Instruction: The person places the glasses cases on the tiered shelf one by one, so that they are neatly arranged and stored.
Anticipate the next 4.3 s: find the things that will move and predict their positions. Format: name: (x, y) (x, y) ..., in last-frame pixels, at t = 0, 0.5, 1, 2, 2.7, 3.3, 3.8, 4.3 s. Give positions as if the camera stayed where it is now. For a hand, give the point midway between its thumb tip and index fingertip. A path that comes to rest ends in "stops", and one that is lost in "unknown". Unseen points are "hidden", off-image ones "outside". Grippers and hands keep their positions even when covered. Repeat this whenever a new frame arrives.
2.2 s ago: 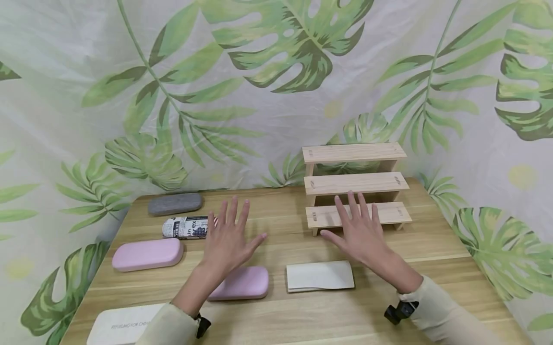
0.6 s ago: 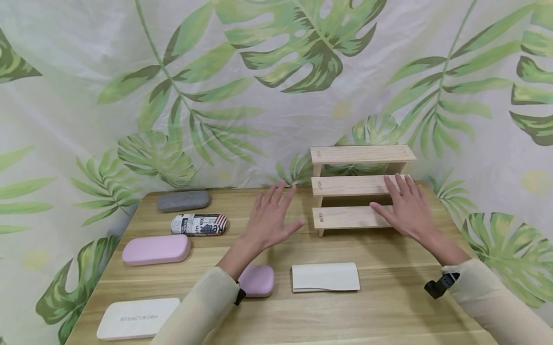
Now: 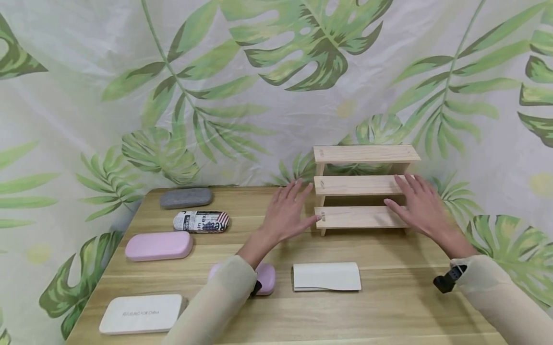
three-tier wooden shelf: (367, 187) (367, 187) (367, 187) (363, 187) (344, 190) (327, 192) (313, 191) (304, 190)
left hand: (305, 200) (314, 198) (317, 199) (315, 200) (296, 205) (277, 206) (263, 205) (254, 204)
right hand: (379, 189) (384, 189) (388, 189) (384, 190) (368, 192) (352, 194) (337, 192) (330, 191)

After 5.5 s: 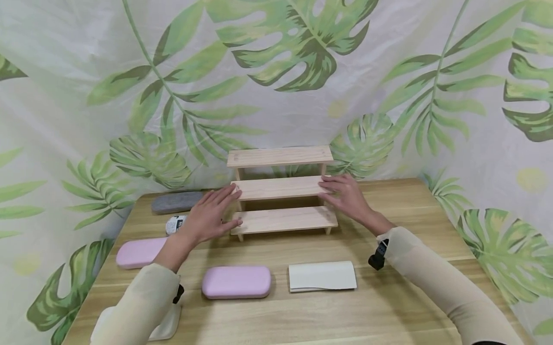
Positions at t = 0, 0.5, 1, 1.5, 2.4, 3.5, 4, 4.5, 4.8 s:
left hand: (231, 206) (229, 207) (233, 208) (250, 216) (293, 248) (315, 274) (312, 277) stops
right hand: (308, 190) (307, 190) (313, 194) (322, 202) (320, 219) stops

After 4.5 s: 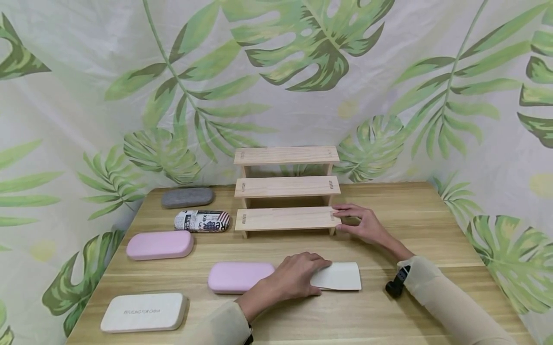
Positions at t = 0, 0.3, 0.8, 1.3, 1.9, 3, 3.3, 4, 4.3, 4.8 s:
white flap glasses case: (327, 277) (327, 276) (326, 277) (324, 274) (311, 263) (303, 219) (305, 207) (310, 187) (310, 174) (313, 162)
left hand: (316, 276) (316, 275) (314, 275) (310, 273) (296, 262) (288, 219) (288, 209) (294, 188) (294, 177) (299, 165)

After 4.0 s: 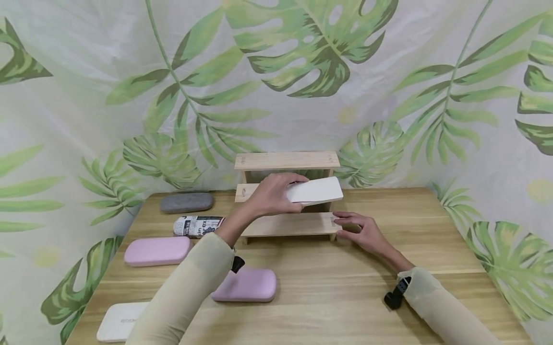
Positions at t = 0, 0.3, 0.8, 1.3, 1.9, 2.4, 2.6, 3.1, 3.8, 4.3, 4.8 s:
white flap glasses case: (311, 192) (311, 179) (314, 167) (316, 162) (318, 161) (317, 158) stops
left hand: (295, 193) (295, 182) (300, 170) (303, 165) (304, 163) (303, 160) (303, 159) (306, 158) (305, 155) (301, 154) (296, 156)

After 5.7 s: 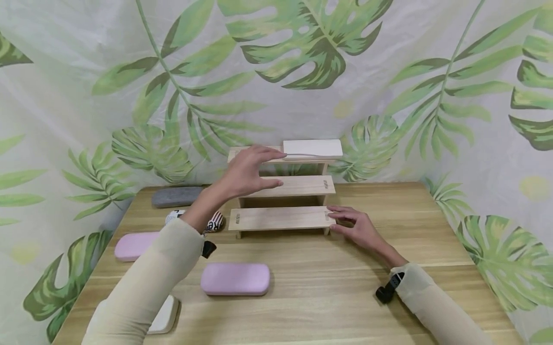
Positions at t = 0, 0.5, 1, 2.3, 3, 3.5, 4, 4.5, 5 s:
pink glasses case: (235, 279) (235, 279) (235, 279) (235, 279) (235, 279) (237, 279) (235, 278) (237, 269) (236, 259)
left hand: (275, 170) (268, 193) (252, 214) (234, 264) (235, 275) (235, 277) (233, 274) (233, 266) (231, 256)

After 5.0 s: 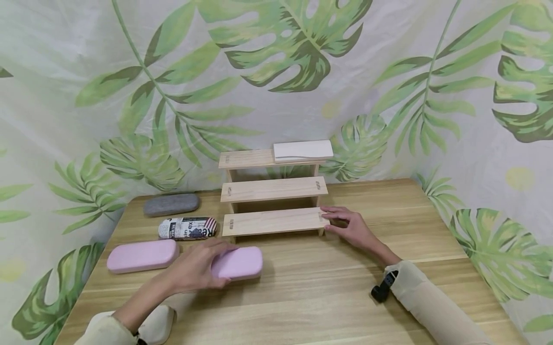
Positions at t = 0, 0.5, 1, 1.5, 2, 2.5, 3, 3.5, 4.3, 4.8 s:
pink glasses case: (230, 265) (225, 250) (224, 232) (225, 214) (226, 194) (226, 178) (228, 163) (234, 158) (240, 156) (242, 154)
left hand: (225, 262) (220, 248) (218, 230) (219, 212) (220, 193) (219, 177) (222, 163) (227, 158) (233, 155) (234, 151)

